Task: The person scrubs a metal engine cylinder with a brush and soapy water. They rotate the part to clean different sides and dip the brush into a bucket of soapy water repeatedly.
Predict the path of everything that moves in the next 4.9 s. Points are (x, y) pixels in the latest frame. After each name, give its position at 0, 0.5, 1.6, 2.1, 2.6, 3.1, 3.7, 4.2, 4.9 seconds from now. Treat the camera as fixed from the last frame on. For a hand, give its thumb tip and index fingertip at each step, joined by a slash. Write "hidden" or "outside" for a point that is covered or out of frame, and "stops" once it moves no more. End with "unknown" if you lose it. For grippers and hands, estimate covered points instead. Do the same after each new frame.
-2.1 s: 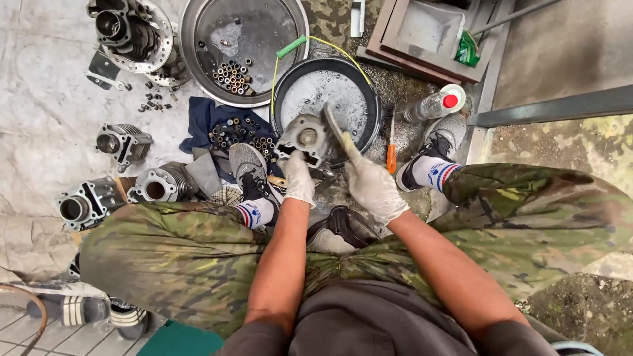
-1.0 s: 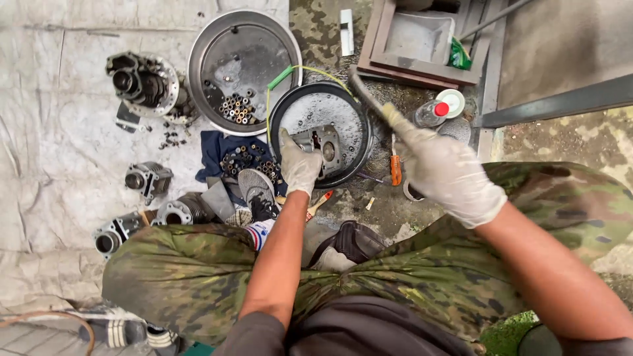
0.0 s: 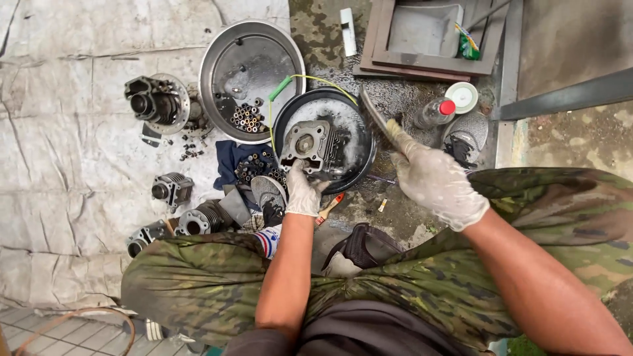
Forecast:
finned metal engine cylinder head: (314, 146) (320, 171) (319, 177) (336, 158) (343, 166) (315, 181) (316, 192) (315, 200) (311, 194)
wire brush with orange handle: (383, 126) (354, 166) (350, 164) (355, 116) (355, 117) (350, 156) (342, 164) (334, 163) (348, 189)
left hand: (310, 162)/(307, 166) (314, 181)/(321, 190) (324, 190)/(331, 197) (331, 179)/(354, 179) (337, 183)/(360, 184) (319, 203)/(322, 201) (326, 213)/(320, 216) (331, 205)/(280, 175) (318, 193)/(280, 171)
right hand: (392, 159)/(391, 131) (343, 187)/(359, 167) (347, 171)/(357, 160) (333, 154)/(342, 142) (334, 162)/(346, 152) (343, 171)/(347, 168) (340, 178)/(341, 176) (332, 183)/(332, 179) (368, 215)/(364, 195)

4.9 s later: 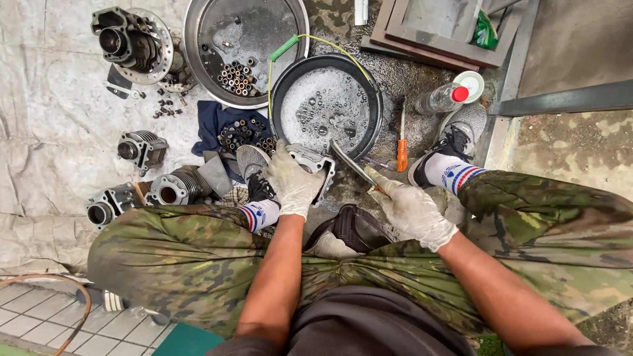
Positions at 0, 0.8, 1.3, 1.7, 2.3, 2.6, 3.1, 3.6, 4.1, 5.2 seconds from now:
wire brush with orange handle: (355, 167) (365, 129) (355, 159) (353, 171) (343, 170) (337, 160) (338, 168) (341, 162) (346, 153) (343, 153)
left hand: (316, 169)/(278, 141) (317, 161)/(287, 124) (314, 178)/(279, 138) (313, 167)/(285, 127) (312, 180)/(282, 141) (312, 174)/(288, 141) (308, 169)/(289, 141) (307, 161)/(288, 138) (309, 156)/(283, 134) (312, 160)/(281, 134)
right hand: (375, 196)/(371, 175) (370, 162)/(371, 133) (378, 196)/(372, 174) (375, 208)/(372, 191) (362, 204)/(358, 190) (364, 206)/(349, 172) (369, 207)/(349, 177) (369, 202)/(350, 172) (379, 193)/(361, 169) (372, 183)/(365, 165)

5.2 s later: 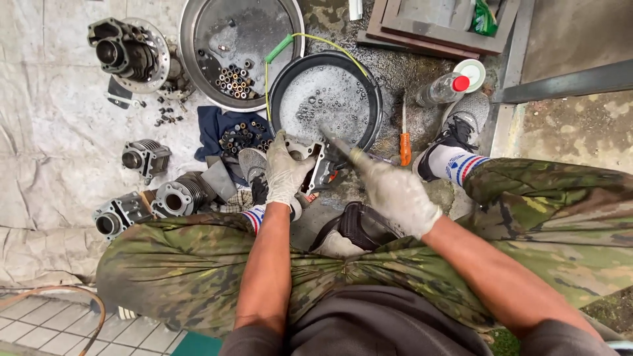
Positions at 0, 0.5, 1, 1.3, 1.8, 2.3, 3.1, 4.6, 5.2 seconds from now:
wire brush with orange handle: (344, 148) (339, 147) (333, 147) (338, 143) (332, 156) (335, 159) (330, 162) (346, 176) (329, 156)
left hand: (314, 157)/(282, 132) (307, 156)/(283, 132) (306, 157)/(278, 130) (309, 157)/(279, 132) (309, 160)/(279, 133) (308, 158)/(280, 131) (312, 165)/(286, 138) (321, 177)/(286, 141) (322, 174)/(288, 141)
right hand: (375, 177)/(367, 160) (364, 175)/(352, 155) (367, 175)/(355, 158) (368, 173)/(355, 150) (362, 193)/(352, 171) (361, 199)/(348, 174) (354, 199)/(345, 185) (372, 210)/(360, 189) (353, 185)/(342, 163)

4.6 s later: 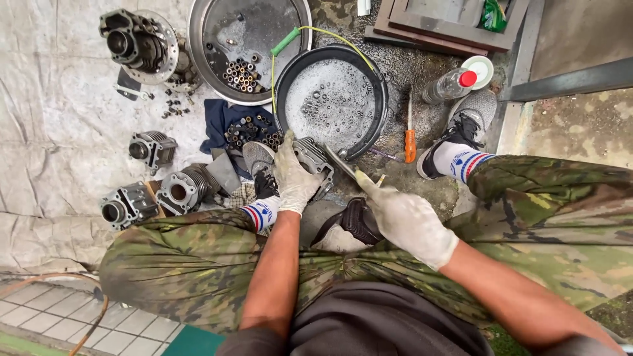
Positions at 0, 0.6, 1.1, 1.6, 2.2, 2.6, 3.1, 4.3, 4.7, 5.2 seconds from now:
finned metal engine cylinder head: (312, 167) (310, 165) (309, 164) (305, 161) (300, 158) (303, 156) (302, 155) (308, 154) stops
wire brush with orange handle: (348, 170) (332, 150) (345, 144) (338, 148) (334, 156) (324, 144) (336, 156) (341, 147) (332, 144) (339, 149)
left hand: (324, 173)/(291, 136) (325, 170)/(292, 136) (313, 160)/(280, 134) (311, 168)/(278, 136) (306, 162)/(278, 126) (311, 160)/(286, 123) stops
right hand: (374, 205)/(362, 184) (355, 179)/(345, 158) (360, 172)/(356, 145) (373, 186)/(363, 158) (352, 185)/(346, 170) (341, 171)/(336, 147) (359, 189)/(352, 169) (364, 177)/(358, 152) (356, 178)/(347, 152) (367, 184)/(354, 155)

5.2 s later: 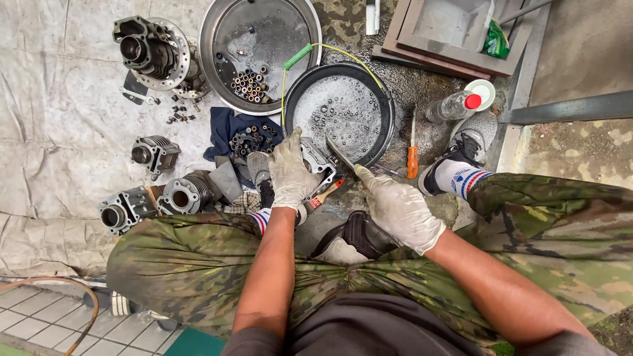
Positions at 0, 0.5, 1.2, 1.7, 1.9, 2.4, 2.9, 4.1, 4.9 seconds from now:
wire brush with orange handle: (348, 163) (351, 167) (364, 155) (352, 169) (341, 153) (357, 153) (369, 136) (347, 160) (345, 163)
right hand: (374, 199)/(362, 170) (376, 198)/(365, 173) (378, 199)/(375, 172) (373, 199)/(369, 180) (356, 181)/(349, 161) (381, 178)/(375, 159) (375, 151)/(372, 140) (369, 192)/(358, 171) (358, 184)/(354, 168)

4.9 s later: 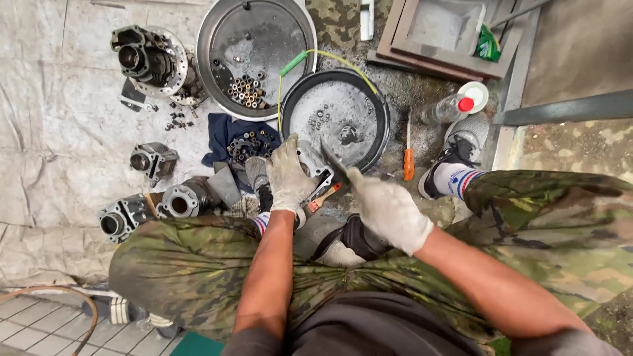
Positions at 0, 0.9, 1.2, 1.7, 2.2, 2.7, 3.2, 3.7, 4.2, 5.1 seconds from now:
wire brush with orange handle: (341, 167) (332, 151) (360, 143) (346, 153) (338, 157) (351, 155) (330, 151) (331, 160) (330, 151) (366, 151)
left hand: (315, 176)/(293, 138) (316, 177)/(293, 138) (316, 173)/(292, 135) (317, 168)/(290, 133) (317, 173)/(286, 144) (309, 162)/(283, 142) (308, 165)/(287, 140) (307, 167)/(285, 141) (314, 169)/(291, 138) (313, 164)/(286, 144)
right hand: (355, 188)/(350, 172) (346, 174)/(341, 155) (373, 172)/(367, 149) (366, 193)/(356, 160) (363, 194)/(345, 166) (374, 192)/(371, 164) (349, 186)/(340, 158) (354, 204)/(340, 169) (355, 187)/(340, 160) (378, 180)/(371, 162)

